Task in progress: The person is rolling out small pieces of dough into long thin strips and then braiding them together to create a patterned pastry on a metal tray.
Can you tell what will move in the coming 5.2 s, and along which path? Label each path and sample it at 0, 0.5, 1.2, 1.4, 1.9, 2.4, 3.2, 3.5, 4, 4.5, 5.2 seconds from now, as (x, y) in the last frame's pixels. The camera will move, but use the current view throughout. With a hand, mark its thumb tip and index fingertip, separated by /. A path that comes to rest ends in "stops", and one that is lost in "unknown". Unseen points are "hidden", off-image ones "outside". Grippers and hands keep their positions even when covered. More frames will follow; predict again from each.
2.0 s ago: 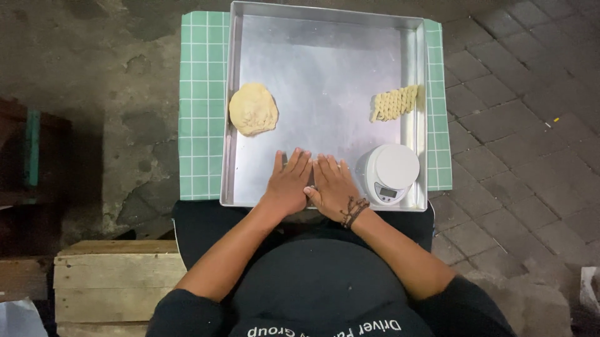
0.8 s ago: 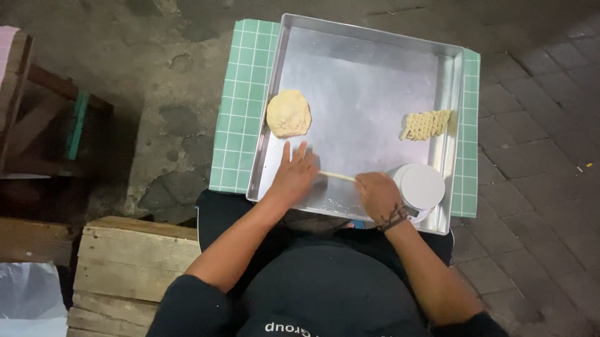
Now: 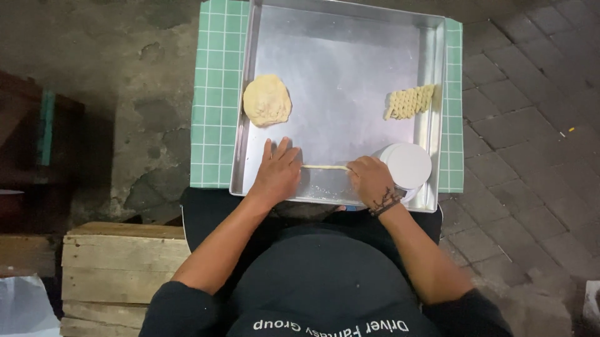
thin dough strip: (325, 167) (327, 167) (326, 154) (325, 149) (329, 145) (317, 161) (326, 151) (327, 147) (325, 145) (328, 139) (317, 139)
left hand: (299, 171)/(298, 164) (297, 169)/(297, 164) (322, 184)/(323, 154) (321, 163)/(321, 133) (306, 147)/(303, 144) (291, 159)/(290, 155) (321, 174)/(323, 147) (325, 160)/(324, 131) (325, 171)/(318, 144) (323, 162)/(319, 128) (306, 153)/(309, 134)
right hand: (350, 172)/(348, 166) (356, 173)/(350, 166) (316, 182)/(329, 155) (317, 164)/(330, 138) (348, 155)/(350, 147) (346, 168)/(342, 163) (315, 176)/(329, 151) (317, 159)/(332, 135) (320, 168)/(333, 144) (324, 150)/(337, 126) (324, 147)/(323, 134)

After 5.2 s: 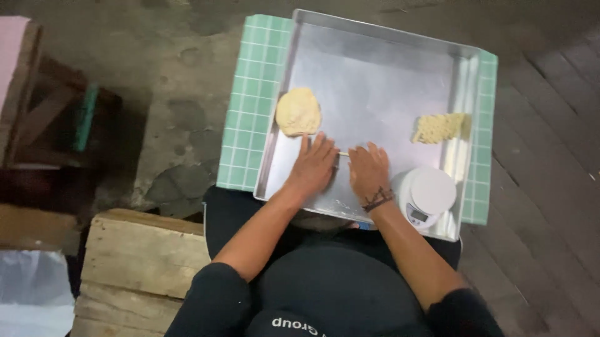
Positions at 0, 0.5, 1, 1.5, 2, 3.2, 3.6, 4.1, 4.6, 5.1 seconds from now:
thin dough strip: (344, 154) (343, 153) (343, 154) (343, 154) (343, 155) (343, 173) (345, 173) (349, 176) (353, 172) (350, 171)
left hand: (332, 166)/(337, 148) (332, 168)/(336, 147) (381, 253)/(392, 219) unknown
right hand: (349, 162)/(350, 149) (350, 162)/(347, 151) (349, 165)/(346, 150) (350, 164)/(345, 151) (351, 163)/(345, 152) (350, 164)/(350, 157) (352, 162)/(351, 157) (354, 171)/(356, 158) (357, 171)/(358, 161) (361, 169)/(358, 160)

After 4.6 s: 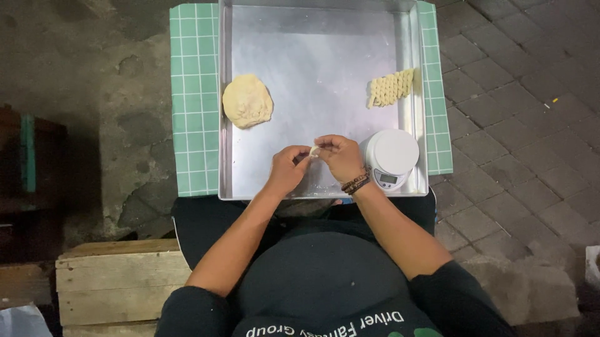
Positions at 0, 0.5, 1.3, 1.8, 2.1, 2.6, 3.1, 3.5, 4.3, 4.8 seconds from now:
right hand: (316, 150)/(316, 139) (319, 147)/(315, 139) (317, 156)/(312, 149) (318, 159)/(310, 156) (315, 161)/(311, 157) (315, 153)/(317, 148) (315, 150)/(316, 146) (312, 153)/(312, 151) (314, 153)/(313, 148) (318, 156)/(318, 150)

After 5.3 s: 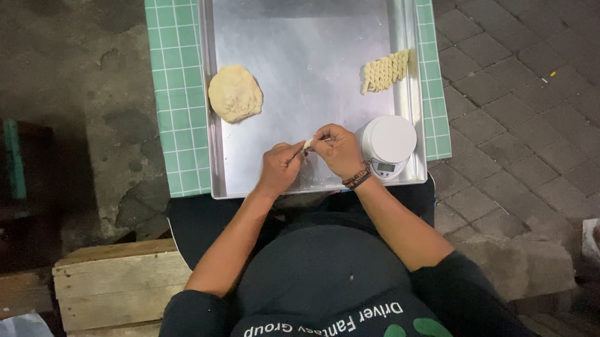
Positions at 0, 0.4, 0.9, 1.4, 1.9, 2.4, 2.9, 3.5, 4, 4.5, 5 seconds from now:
right hand: (312, 142)/(314, 137) (312, 142)/(313, 137) (311, 141)/(311, 137) (313, 139)/(313, 136) (309, 140)/(311, 136) (312, 136)/(313, 132) (313, 134)/(312, 128) (311, 134)/(312, 132) (314, 131)/(316, 130) (322, 131)/(319, 126) (326, 126)/(327, 139)

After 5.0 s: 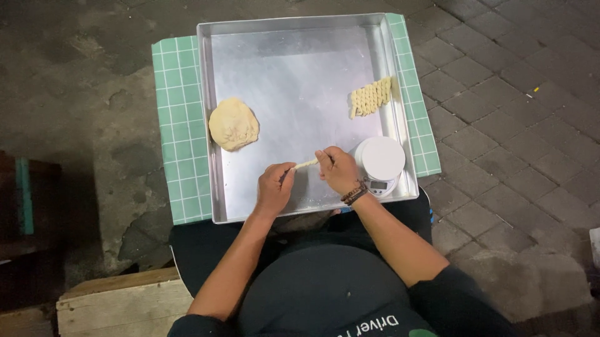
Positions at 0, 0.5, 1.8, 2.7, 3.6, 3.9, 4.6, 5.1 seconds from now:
thin dough strip: (306, 164) (312, 169) (324, 159) (327, 164) (345, 117) (348, 107) stops
left hand: (292, 169)/(295, 166) (298, 173)/(301, 169) (313, 167)/(315, 168) (308, 167)/(311, 167) (334, 137)/(336, 136) (340, 127)/(345, 124) (346, 123)/(350, 120) (355, 132)/(361, 122)
right hand: (318, 150)/(320, 163) (318, 156)/(320, 169) (336, 141)/(338, 154) (342, 161)/(340, 155) (353, 103)/(360, 107) (355, 92)/(359, 98) (352, 87)/(356, 91) (352, 96)/(353, 95)

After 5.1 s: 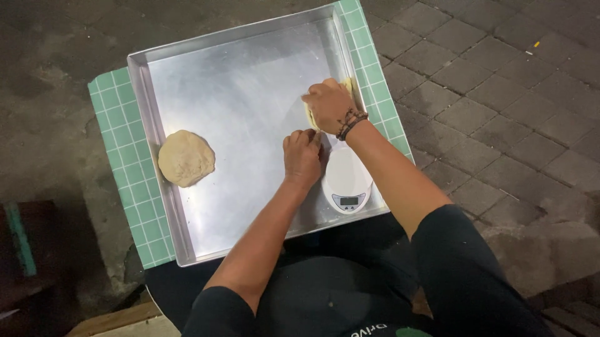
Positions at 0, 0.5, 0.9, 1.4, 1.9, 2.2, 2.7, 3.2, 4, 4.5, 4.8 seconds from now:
left hand: (317, 146)/(321, 135) (290, 175)/(296, 173) (195, 205)/(195, 198) (173, 200)/(142, 179) (177, 203)/(159, 174) (175, 201)/(163, 171) (170, 199)/(170, 171) (175, 198)/(170, 172) (179, 199)/(182, 176) stops
right hand: (308, 107)/(310, 104) (305, 132)/(301, 102) (331, 110)/(324, 98) (241, 164)/(245, 157) (190, 176)/(190, 163) (205, 167)/(198, 161) (196, 177)/(199, 174) (216, 180)/(209, 172) (219, 195)/(223, 188) (205, 187)/(204, 175) (218, 191)/(221, 183)

